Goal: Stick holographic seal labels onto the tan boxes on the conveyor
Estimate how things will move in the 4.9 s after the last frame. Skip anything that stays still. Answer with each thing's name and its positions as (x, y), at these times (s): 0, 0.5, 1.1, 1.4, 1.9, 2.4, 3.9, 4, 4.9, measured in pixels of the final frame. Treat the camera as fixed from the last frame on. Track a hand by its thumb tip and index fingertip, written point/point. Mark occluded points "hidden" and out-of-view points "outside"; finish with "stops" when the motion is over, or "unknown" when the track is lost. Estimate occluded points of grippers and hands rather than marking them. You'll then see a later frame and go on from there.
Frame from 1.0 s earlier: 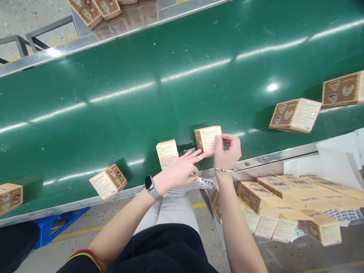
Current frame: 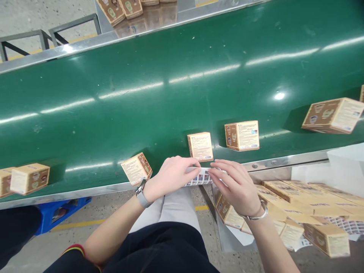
sheet of holographic labels: (199, 177) (197, 184) (203, 182) (223, 183) (189, 188) (183, 193) (200, 183) (203, 186) (179, 190)
left hand: (197, 169)/(199, 174) (201, 175)/(197, 180) (209, 169)/(205, 177) (216, 177)/(214, 183) (181, 188)/(190, 187) (181, 183)/(182, 192) (212, 176)/(209, 183) (214, 176)/(210, 183) (175, 184)/(175, 187)
right hand: (212, 173)/(206, 174) (223, 142)/(222, 145) (229, 138)/(234, 136) (258, 134)/(262, 132) (204, 186)/(196, 179) (190, 186)/(184, 185) (229, 147)/(235, 143) (240, 144)/(252, 139) (212, 168)/(210, 161)

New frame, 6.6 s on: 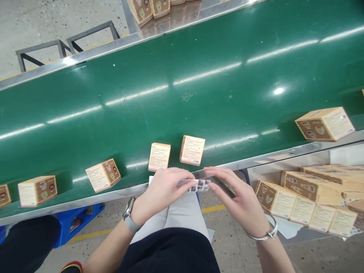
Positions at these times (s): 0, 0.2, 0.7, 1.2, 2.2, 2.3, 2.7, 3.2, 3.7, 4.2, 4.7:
sheet of holographic labels: (198, 185) (200, 184) (204, 171) (198, 177) (212, 176) (211, 177) (212, 176) (211, 175) (211, 175) (219, 171) (233, 174)
holographic seal label: hidden hidden hidden (228, 140) (262, 131) stops
left hand: (195, 182)/(194, 186) (200, 178)/(198, 184) (204, 168)/(202, 172) (205, 173)/(202, 177) (215, 167)/(212, 169) (218, 169)/(214, 169) (216, 168)/(212, 172) (219, 161)/(218, 166) (231, 160)/(226, 166) (242, 156)/(237, 164) (238, 164)/(237, 171)
right hand: (208, 183)/(204, 173) (211, 181)/(204, 178) (224, 165)/(222, 167) (229, 142)/(226, 146) (234, 170)/(226, 168) (230, 170)/(225, 165) (225, 169)/(220, 170) (247, 156)/(246, 156) (254, 132)/(252, 136) (264, 128)/(269, 129) (255, 166)/(248, 154)

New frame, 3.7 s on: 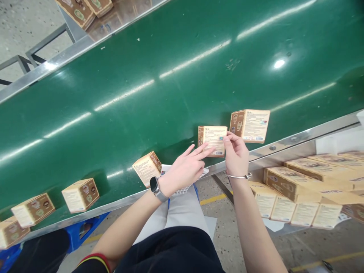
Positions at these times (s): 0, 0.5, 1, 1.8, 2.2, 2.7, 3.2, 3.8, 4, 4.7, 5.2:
sheet of holographic labels: (183, 187) (192, 182) (194, 193) (164, 215) (175, 210) (189, 182) (197, 178) (206, 183) (187, 197) (170, 196) (167, 200)
left hand: (203, 169)/(199, 176) (215, 163)/(211, 172) (198, 183)/(199, 188) (169, 207)/(167, 212) (185, 194)/(182, 202) (209, 179)/(202, 181) (218, 172)/(210, 175) (214, 176)/(210, 180) (196, 188)/(194, 188) (168, 187)/(168, 192) (175, 186)/(173, 193)
right hand: (224, 137)/(224, 140) (234, 131)/(240, 131) (211, 186)/(208, 171) (175, 210)/(169, 207) (192, 200)/(183, 201) (219, 138)/(219, 139) (229, 136)/(229, 138) (225, 160)/(221, 154) (200, 187)/(194, 178) (178, 190)/(176, 193) (191, 154)/(192, 155)

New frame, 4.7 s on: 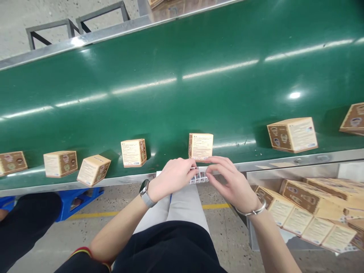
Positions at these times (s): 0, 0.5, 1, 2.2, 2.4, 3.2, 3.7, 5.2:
sheet of holographic labels: (198, 177) (188, 183) (200, 179) (185, 180) (189, 180) (208, 182) (180, 189) (187, 178)
holographic seal label: hidden (221, 144) (236, 141) (271, 140) (271, 140) (271, 140) (271, 140) hidden
holographic seal label: hidden hidden hidden (198, 147) (200, 145) (219, 143) stops
left hand: (195, 169)/(194, 174) (198, 172)/(194, 178) (210, 170)/(206, 176) (184, 175)/(182, 179) (187, 177)/(184, 182) (205, 178)/(204, 181) (179, 184)/(178, 187) (195, 169)/(193, 176)
right hand: (210, 172)/(207, 175) (223, 145)/(220, 147) (241, 139)/(252, 142) (206, 148)/(205, 148) (206, 143)/(206, 145) (229, 143)/(228, 139) (191, 182)/(185, 179) (213, 147)/(213, 149)

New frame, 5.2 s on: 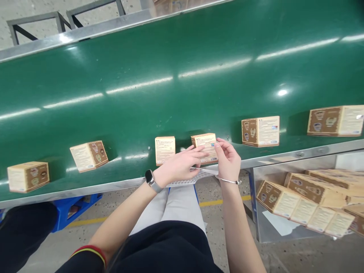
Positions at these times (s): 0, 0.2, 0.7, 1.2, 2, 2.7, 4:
sheet of holographic labels: (191, 178) (194, 177) (198, 178) (199, 190) (180, 187) (207, 182) (180, 177)
left hand: (198, 168)/(196, 176) (200, 168)/(199, 177) (205, 168)/(204, 177) (207, 176)/(205, 179) (190, 171)/(187, 178) (213, 172)/(208, 179) (182, 172)/(180, 178)
right hand: (215, 144)/(215, 146) (219, 145)/(219, 146) (226, 141)/(226, 142) (219, 166)/(216, 161) (198, 178)/(191, 179) (234, 136)/(234, 140) (188, 169)/(184, 168)

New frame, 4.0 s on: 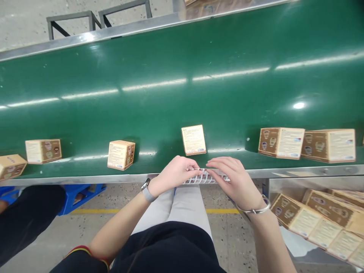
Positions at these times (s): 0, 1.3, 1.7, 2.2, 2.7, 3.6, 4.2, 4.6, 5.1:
sheet of holographic labels: (200, 177) (200, 180) (211, 176) (198, 176) (186, 180) (195, 182) (207, 175) (207, 182) (186, 180)
left hand: (203, 172)/(199, 178) (212, 166)/(206, 172) (221, 164)/(219, 168) (196, 170)/(198, 176) (181, 174)/(182, 180) (190, 179)/(190, 186) (204, 174)/(206, 178) (202, 169)/(202, 176) (180, 168)/(181, 177)
right hand: (210, 169)/(205, 168) (232, 134)/(232, 136) (249, 136)/(252, 130) (207, 170)/(201, 169) (200, 163)/(199, 159) (201, 144)/(201, 146) (222, 148)/(220, 145) (210, 170)/(204, 167) (192, 172)/(190, 173)

